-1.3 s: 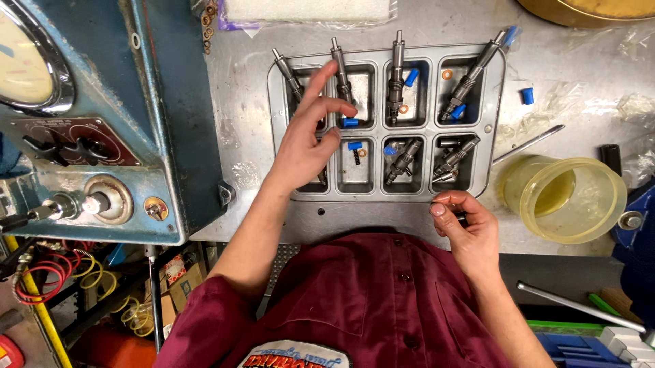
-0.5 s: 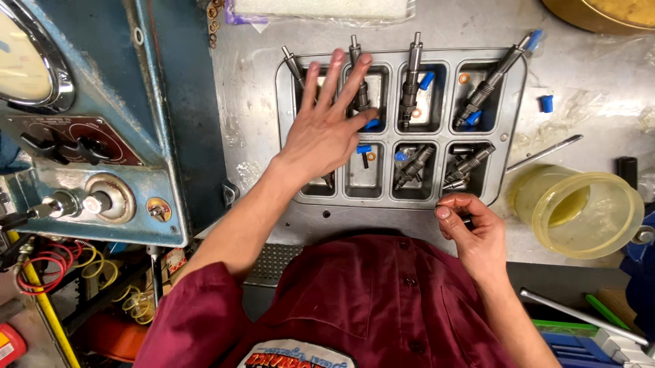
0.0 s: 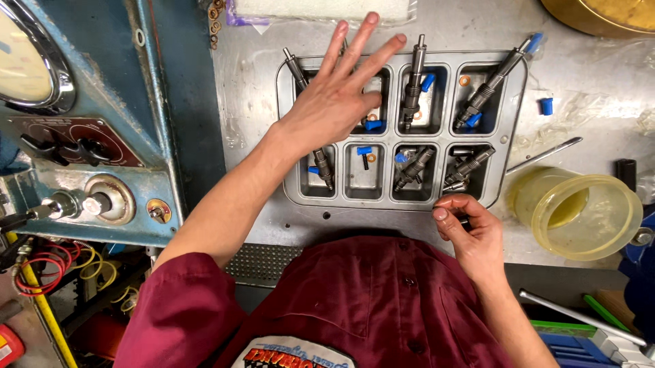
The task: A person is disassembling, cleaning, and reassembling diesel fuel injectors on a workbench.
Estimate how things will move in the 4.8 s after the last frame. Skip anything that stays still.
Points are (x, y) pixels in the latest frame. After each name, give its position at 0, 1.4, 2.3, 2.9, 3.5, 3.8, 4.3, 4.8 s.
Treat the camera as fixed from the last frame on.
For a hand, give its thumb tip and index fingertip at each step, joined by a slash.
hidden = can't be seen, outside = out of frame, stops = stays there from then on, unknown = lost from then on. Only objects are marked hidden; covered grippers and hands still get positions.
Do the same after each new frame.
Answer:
small dark cylindrical injector nut: (464, 220) (460, 222) (458, 223) (453, 256) (501, 302) (574, 349) outside outside
left hand: (366, 98)/(352, 115) (369, 142)/(366, 144) (345, 171)/(347, 166) (362, 186)/(363, 185) (357, 182)/(351, 184) (470, 246)/(478, 237) outside (539, 206)/(525, 210)
right hand: (438, 212)/(438, 210) (436, 215)/(436, 212) (431, 212)/(432, 205) (424, 243)/(427, 236) (473, 285)/(476, 281) (544, 334)/(543, 329) outside outside

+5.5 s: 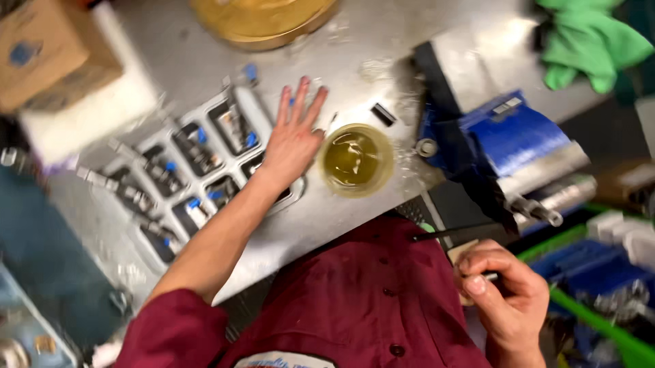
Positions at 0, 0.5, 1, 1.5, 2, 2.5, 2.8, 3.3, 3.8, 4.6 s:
small dark cylindrical injector nut: (489, 277) (630, 289) hidden hidden hidden hidden outside outside outside hidden
left hand: (312, 145)/(311, 146) (333, 127)/(335, 121) outside outside outside/(646, 26) (597, 4)/(600, 6) outside outside outside outside
right hand: (470, 279)/(468, 273) (608, 280)/(600, 270) outside outside outside outside outside outside outside outside

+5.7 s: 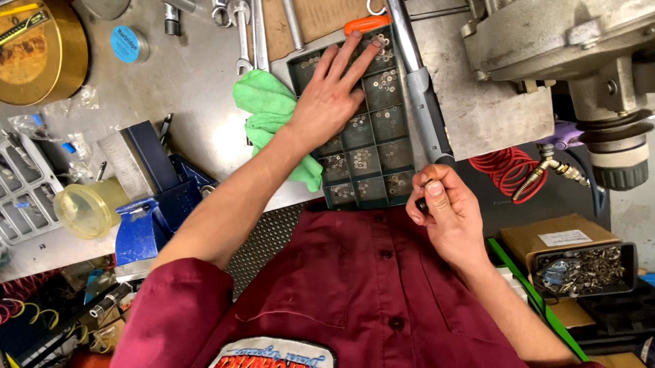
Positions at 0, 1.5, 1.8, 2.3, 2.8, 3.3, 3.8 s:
small dark cylindrical injector nut: (423, 203) outside outside (74, 264) (69, 243) hidden hidden
tiny metal shim washer: hidden outside outside (26, 304) (33, 257) (22, 257) (22, 261)
left hand: (358, 90)/(347, 102) outside outside (24, 307)/(28, 304) (32, 259)/(33, 256) (18, 260)/(25, 253) (0, 267)/outside
right hand: (431, 184)/(421, 184) outside outside/(74, 363) (67, 267)/(71, 264) (62, 240)/(62, 238) (61, 243)/(47, 236) (39, 258)/(43, 252)

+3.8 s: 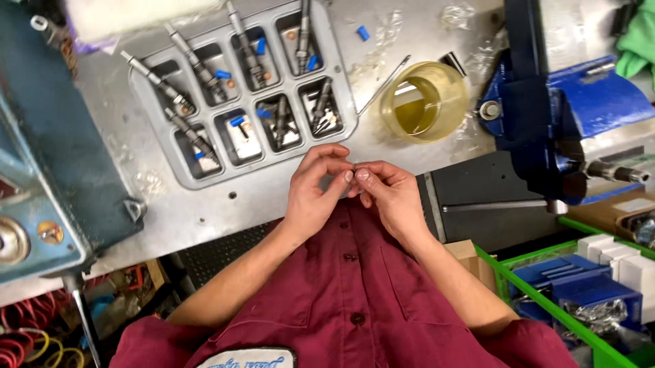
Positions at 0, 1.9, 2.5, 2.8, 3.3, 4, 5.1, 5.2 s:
green cloth rag: (639, 46) (623, 66) outside outside outside outside (632, 34) (632, 34)
tiny metal shim washer: (354, 171) hidden hidden hidden hidden hidden outside outside
left hand: (349, 172)/(351, 165) (637, 45)/(652, 42) outside outside outside outside outside outside
right hand: (360, 173)/(355, 168) outside outside outside outside outside outside outside

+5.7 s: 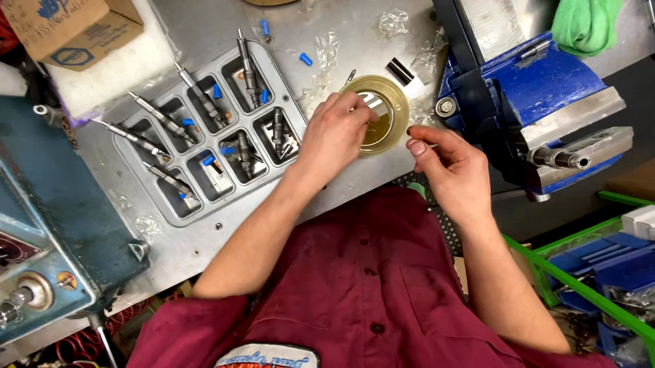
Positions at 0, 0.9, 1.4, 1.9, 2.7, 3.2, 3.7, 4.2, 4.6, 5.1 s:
tiny metal shim washer: (408, 131) hidden hidden hidden (350, 95) hidden hidden hidden (345, 95) (342, 92)
left hand: (366, 124)/(372, 122) (336, 111)/(339, 94) (334, 109)/(339, 94) (330, 109)/(334, 95) (344, 110)/(347, 101) (324, 99)/(326, 99) (315, 103)/(317, 105) (313, 104)/(316, 105) (338, 96)/(339, 99) (338, 97)/(340, 96)
right hand: (416, 142)/(413, 130) (358, 141)/(363, 133) (364, 125)/(367, 122) (353, 128)/(358, 114) (355, 102)/(355, 112) (352, 124)/(360, 118) (353, 122)/(362, 118) (354, 114)/(361, 114) (352, 98)/(354, 100) (346, 93)/(354, 94)

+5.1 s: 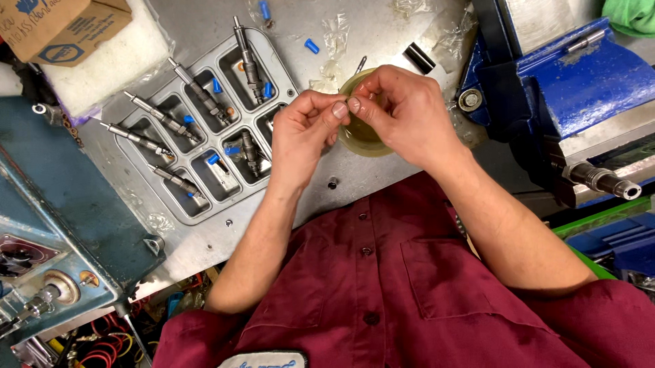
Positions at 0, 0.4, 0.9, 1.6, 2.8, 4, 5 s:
tiny metal shim washer: (348, 100) hidden hidden (318, 124) hidden (399, 169) hidden
left hand: (344, 106)/(346, 105) (327, 103)/(331, 101) (319, 117)/(320, 113) (309, 128)/(314, 121) (297, 134)/(300, 128) (395, 171)/(392, 159) (303, 193)/(291, 191)
right hand: (353, 101)/(362, 102) (355, 125)/(370, 123) (368, 116)/(376, 114) (369, 115)/(364, 107) (367, 113)/(374, 110) (410, 171)/(410, 169) (379, 206)/(375, 197)

